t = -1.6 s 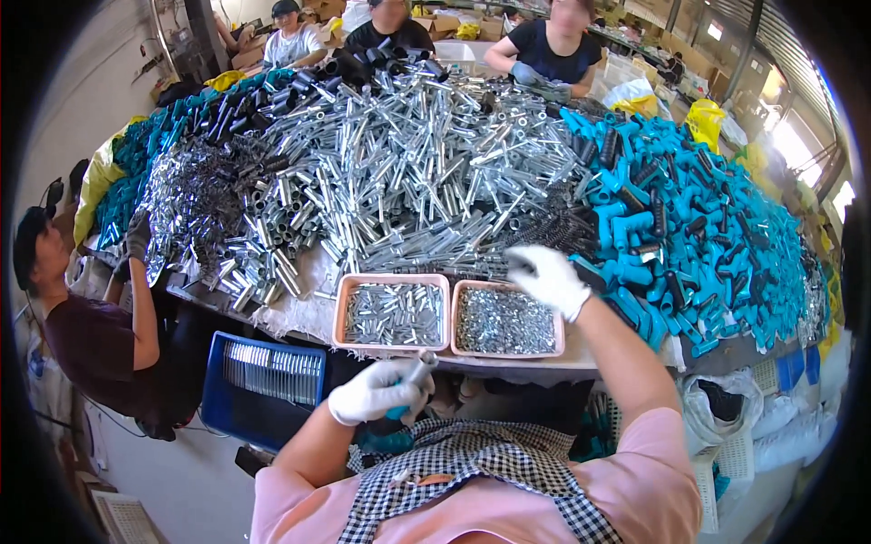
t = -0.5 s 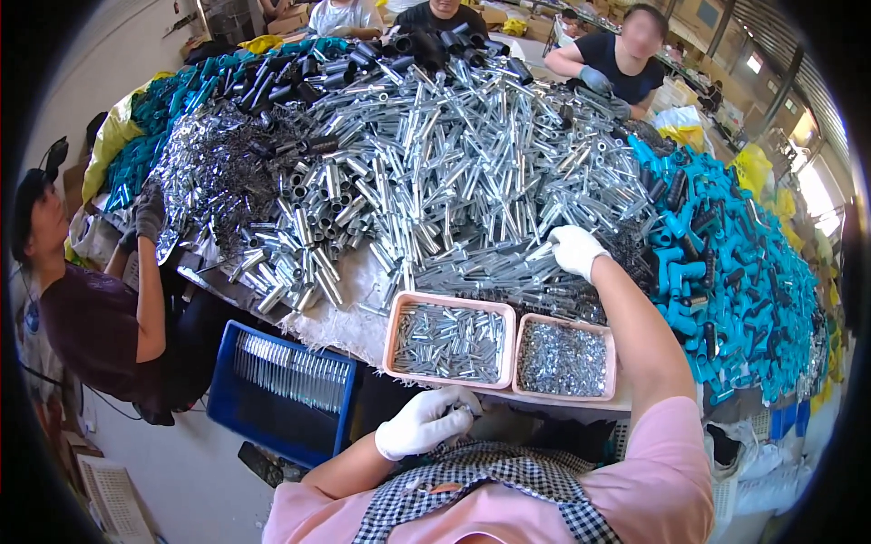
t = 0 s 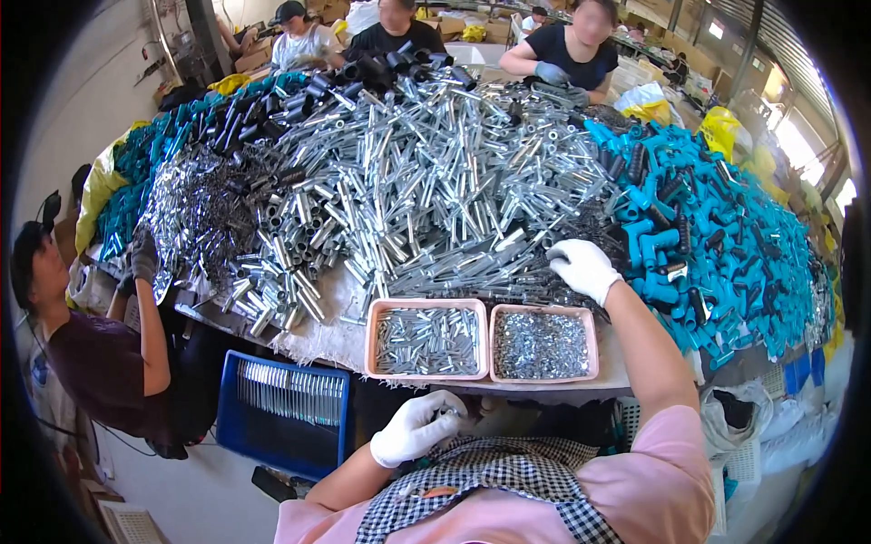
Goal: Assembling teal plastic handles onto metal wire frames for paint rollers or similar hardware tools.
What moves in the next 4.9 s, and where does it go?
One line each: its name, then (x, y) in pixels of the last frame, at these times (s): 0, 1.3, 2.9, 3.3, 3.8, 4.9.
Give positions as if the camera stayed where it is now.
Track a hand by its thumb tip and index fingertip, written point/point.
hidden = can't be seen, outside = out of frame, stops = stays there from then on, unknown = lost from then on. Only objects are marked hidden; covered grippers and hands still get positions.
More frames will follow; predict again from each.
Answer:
teal pistol-grip tool with metal barrel: (446, 415) (481, 405) (497, 412) (493, 415) (517, 420) (509, 437)
black coil spring: hidden hidden hidden (612, 297) (545, 416) hidden
left hand: (459, 418)/(462, 417) (494, 404)/(496, 401) (512, 410)/(511, 407) (511, 417)/(509, 415) (525, 433)/(522, 419) (519, 452)/(518, 429)
right hand: (552, 264)/(551, 259) (603, 254)/(632, 230) (601, 293)/(609, 292) (616, 306)/(619, 298) (550, 425)/(540, 415) (525, 454)/(513, 420)

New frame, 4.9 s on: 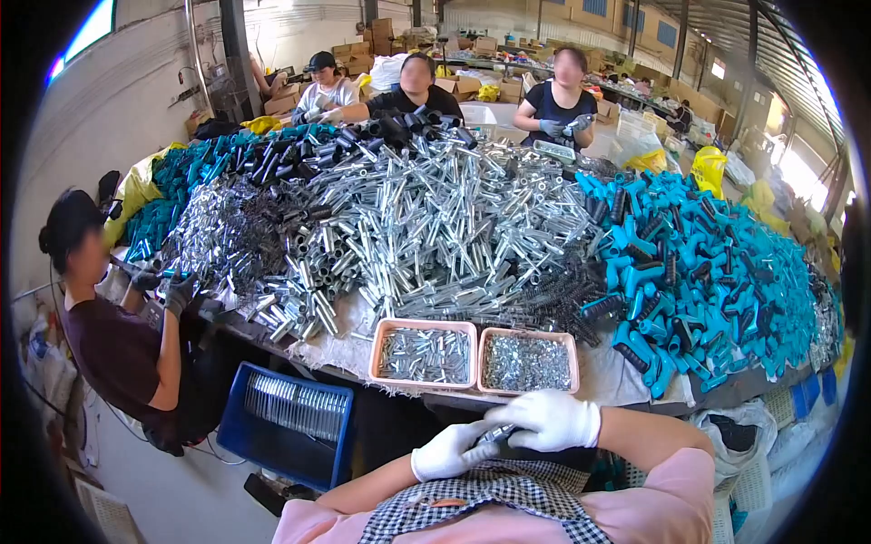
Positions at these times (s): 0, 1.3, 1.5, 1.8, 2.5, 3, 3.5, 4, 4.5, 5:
teal pistol-grip tool with metal barrel: (490, 437) (500, 444) (511, 451) (501, 450) (510, 455) (511, 455) (505, 427) (521, 447) hidden hidden
left hand: (499, 450)/(500, 434) (509, 456)/(510, 444) (507, 469)/(509, 456) (505, 464)/(511, 446) (511, 467)/(515, 450) (514, 471)/(514, 453) (497, 443)/(501, 430) (442, 412)/(455, 413) (448, 440)/(459, 441) (660, 491)/(661, 493)
right hand: (503, 449)/(493, 420) (517, 460)/(508, 430) (511, 465)/(526, 447) (512, 461)/(503, 436) (513, 467)/(509, 436) (515, 463)/(529, 455) (517, 460)/(512, 400) (548, 467)/(534, 441) (513, 453)/(509, 455) (539, 454)/(535, 451)

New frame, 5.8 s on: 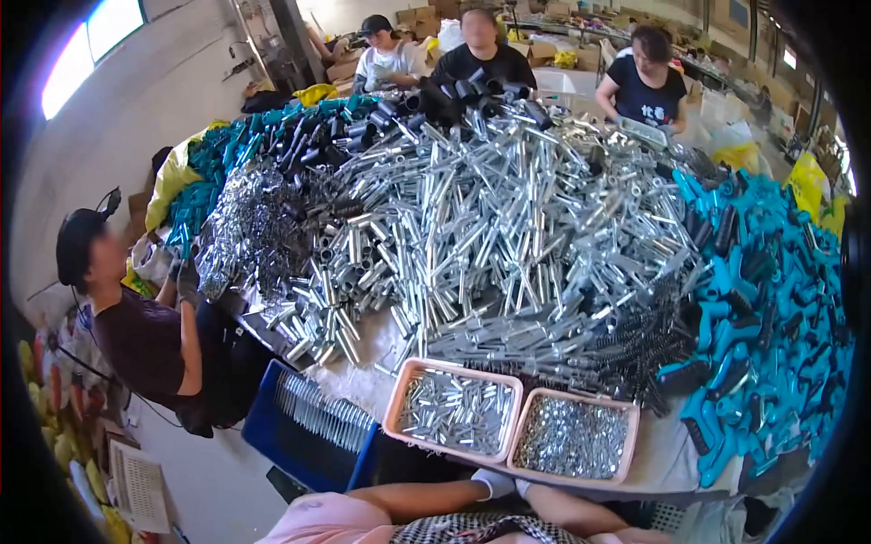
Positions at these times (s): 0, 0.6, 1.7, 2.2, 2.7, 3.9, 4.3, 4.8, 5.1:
slotted metal barrel tube: hidden hidden hidden hidden hidden hidden (544, 495) (562, 517) (574, 532)
short metal sleeve: hidden hidden hidden hidden hidden (440, 390) (502, 455) hidden hidden
left hand: (520, 475)/(516, 466) (503, 457)/(510, 464) (585, 456)/(593, 440) (605, 467)/(610, 450) (424, 316)/(384, 302) (455, 411)/(460, 394) (491, 433)/(511, 438) (558, 495)/(590, 466) (547, 388)/(546, 352)
right hand: (525, 466)/(521, 453) (544, 541)/(527, 529) (574, 522)/(574, 520) (613, 499)/(615, 490) (632, 505)/(633, 502) (533, 507)/(561, 481) (539, 510)/(549, 489) outside/(555, 502) outside/(564, 504)

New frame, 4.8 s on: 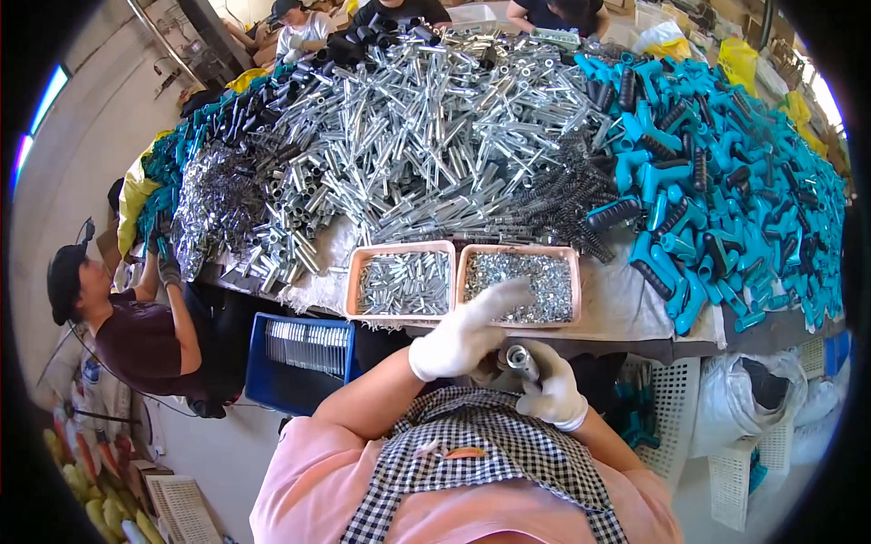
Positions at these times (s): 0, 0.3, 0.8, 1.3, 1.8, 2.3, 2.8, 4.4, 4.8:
slotted metal barrel tube: (521, 362) (540, 379) (563, 299) (526, 343) (514, 368) (480, 383) (451, 385) (435, 360) (456, 364)
metal plunger shaft: hidden hidden (442, 207) (470, 340) (488, 364) hidden hidden hidden hidden
thin metal needle rod: hidden hidden hidden hidden hidden hidden hidden (326, 351) (345, 338)
left hand: (502, 330)/(526, 297) (480, 248)/(472, 217) (441, 210)/(447, 205) (458, 338)/(466, 327) (486, 374)/(484, 362) (469, 400)/(475, 383) (443, 405)/(438, 390) (319, 335)/(318, 332) (325, 327)/(329, 329)
right hand: (513, 408)/(510, 348) (522, 408)/(521, 349) (578, 326)/(556, 312) (547, 358)/(537, 336) (509, 387)/(505, 343) (483, 395)/(454, 360) (453, 392)/(428, 354) (433, 378)/(439, 353) (458, 382)/(466, 356)

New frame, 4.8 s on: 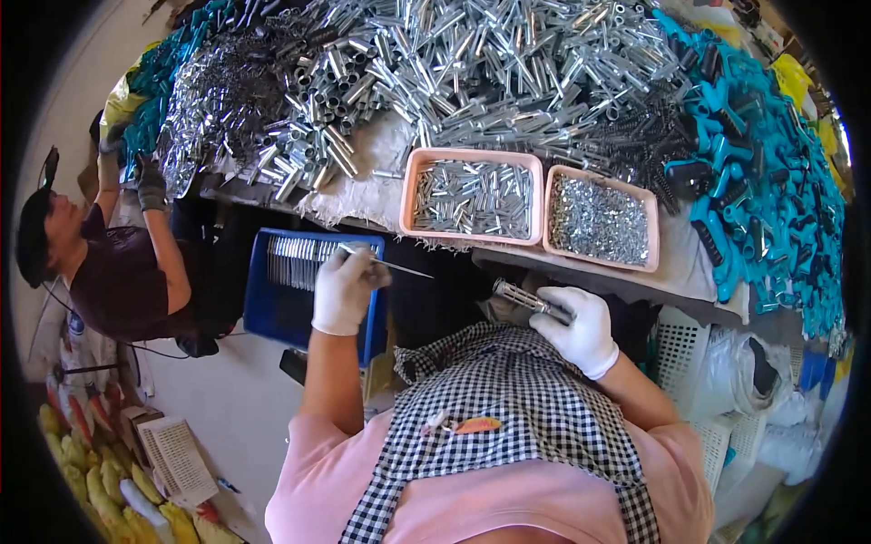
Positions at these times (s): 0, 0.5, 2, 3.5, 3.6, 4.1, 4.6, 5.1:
slotted metal barrel tube: (532, 302) (563, 313) (641, 298) (675, 276) (675, 278) (656, 293) (608, 290) (580, 329)
thin metal needle rod: (389, 264) (510, 287) hidden hidden hidden hidden hidden hidden
teal slotted plastic sleeve: hidden hidden hidden (682, 94) (674, 103) (592, 72) (541, 185) (551, 316)
left hand: (364, 250)/(368, 252) (499, 277)/(502, 272) (632, 259)/(633, 263) (664, 94)/(657, 88) (658, 104)/(648, 93) (584, 101)/(585, 92) (540, 181)/(527, 126) (535, 301)/(535, 301)
right hand: (533, 322)/(542, 294) (568, 327)/(580, 309) (628, 311)/(637, 292) (670, 291)/(675, 281) (668, 295)/(674, 285) (641, 307)/(649, 286) (601, 308)/(611, 282) (558, 352)/(571, 312)

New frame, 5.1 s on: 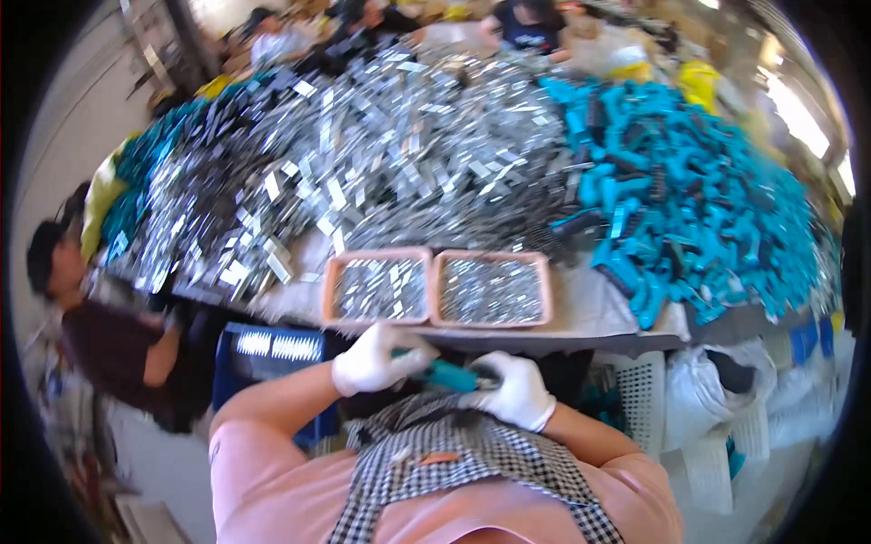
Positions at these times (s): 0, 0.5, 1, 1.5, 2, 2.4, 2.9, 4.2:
slotted metal barrel tube: (482, 382) (475, 388) (475, 354) (491, 356) (493, 356) (486, 333) (472, 310) (486, 365)
teal slotted plastic sleeve: (444, 373) (436, 387) (452, 351) (459, 345) (466, 350) (443, 310) (427, 282) (376, 276)
left hand: (424, 361)/(431, 363) (412, 356)/(423, 372) (429, 316)/(426, 324) (395, 284)/(402, 272) (444, 307)/(443, 308) (398, 249)/(398, 255) (392, 229)/(398, 239) (451, 333)/(466, 340)
right hand: (462, 404)/(473, 370) (457, 409)/(460, 379) (448, 368)/(454, 351) (464, 364)/(472, 342) (469, 369)/(466, 332) (477, 345)/(481, 314) (466, 324)/(477, 285) (511, 354)/(478, 377)

